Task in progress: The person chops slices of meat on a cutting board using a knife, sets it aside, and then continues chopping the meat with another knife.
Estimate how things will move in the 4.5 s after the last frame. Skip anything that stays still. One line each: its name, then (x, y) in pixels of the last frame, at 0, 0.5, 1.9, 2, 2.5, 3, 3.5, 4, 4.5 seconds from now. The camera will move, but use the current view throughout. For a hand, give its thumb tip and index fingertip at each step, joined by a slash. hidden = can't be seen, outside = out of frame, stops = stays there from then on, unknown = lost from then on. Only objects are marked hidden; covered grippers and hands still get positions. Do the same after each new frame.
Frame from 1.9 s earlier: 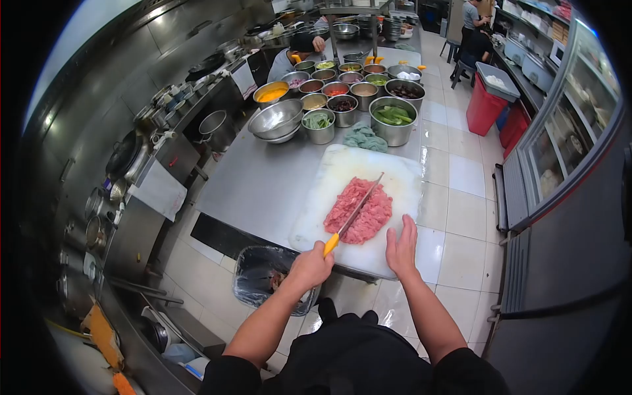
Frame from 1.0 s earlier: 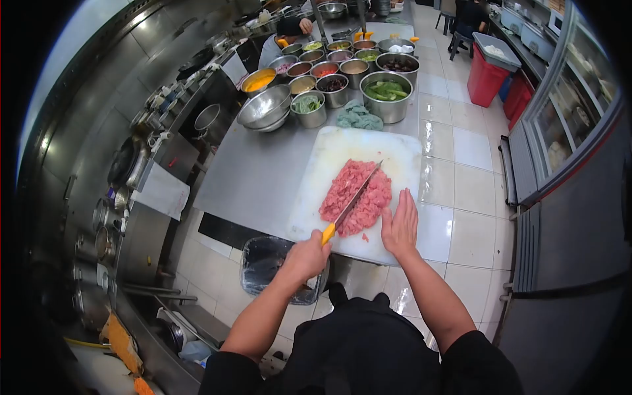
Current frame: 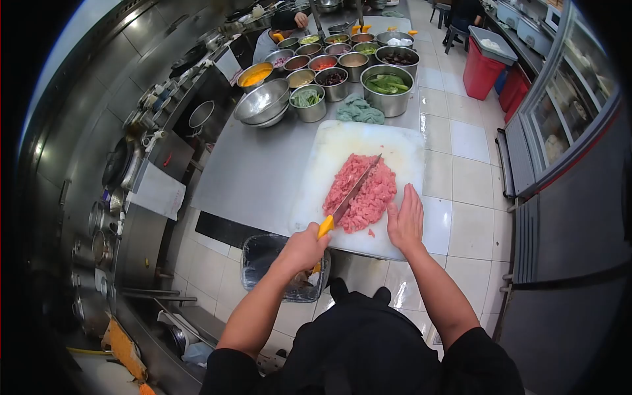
yellow-handled knife: (343, 205) (334, 202) (288, 225) (280, 216) (281, 180) (288, 181) stops
left hand: (328, 236)/(315, 236) (315, 233)/(315, 242) (272, 262)/(261, 249) (268, 256)/(256, 245) (277, 210)/(267, 202) (283, 208)/(274, 199) (309, 181)/(295, 169) (361, 121)/(343, 113) (331, 55)/(312, 50)
right hand: (389, 204)/(409, 185) (327, 237)/(329, 202) (350, 181)/(353, 158) (355, 179)/(354, 158) (368, 193)/(374, 190) (364, 203)/(370, 200) (369, 186)/(366, 174) (497, 198)/(499, 195) (476, 146)/(477, 144)

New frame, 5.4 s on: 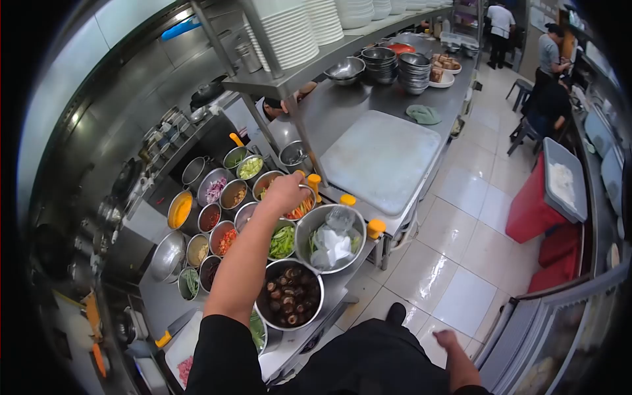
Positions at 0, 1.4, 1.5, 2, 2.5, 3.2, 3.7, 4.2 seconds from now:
long yellow-handled knife: (314, 182) hidden hidden (257, 120) (278, 281) outside outside outside
left hand: (307, 194)/(300, 183) (354, 204)/(345, 196) (340, 197)/(334, 193) (232, 88)/(219, 100) (211, 347)/(228, 353) outside outside outside
right hand: (429, 335)/(435, 340) (437, 287)/(442, 291) (438, 291)/(444, 294) (446, 210)/(440, 215) (319, 257)/(309, 254) outside outside/(164, 391) (181, 384)/(182, 377)

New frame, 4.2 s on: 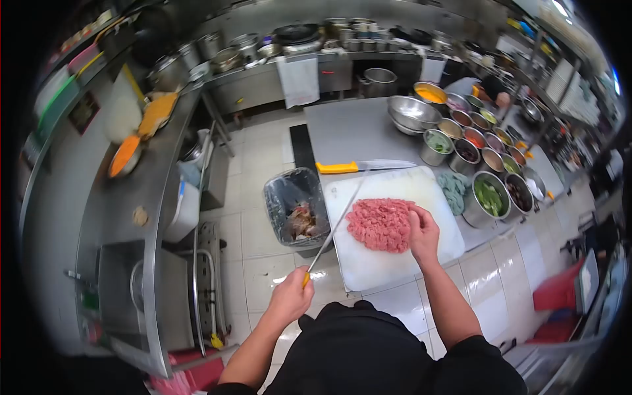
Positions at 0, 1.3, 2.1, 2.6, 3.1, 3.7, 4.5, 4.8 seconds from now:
long yellow-handled knife: (328, 240) (369, 216) (361, 205) (347, 212) (343, 216) (356, 203) (367, 213) (361, 210)
left hand: (312, 283)/(305, 268) (348, 231)/(345, 218) (342, 217)/(333, 214) (323, 223)/(323, 220) (315, 226)/(316, 223) (328, 213)/(326, 205) (342, 221)/(338, 211) (334, 215)/(330, 206)
right hand: (409, 216)/(409, 208) (411, 247)/(434, 243) (384, 211)/(396, 201) (379, 202)/(385, 199) (396, 193)/(400, 191) (430, 309)/(437, 311) (406, 249)/(426, 255) (403, 248)/(425, 253)

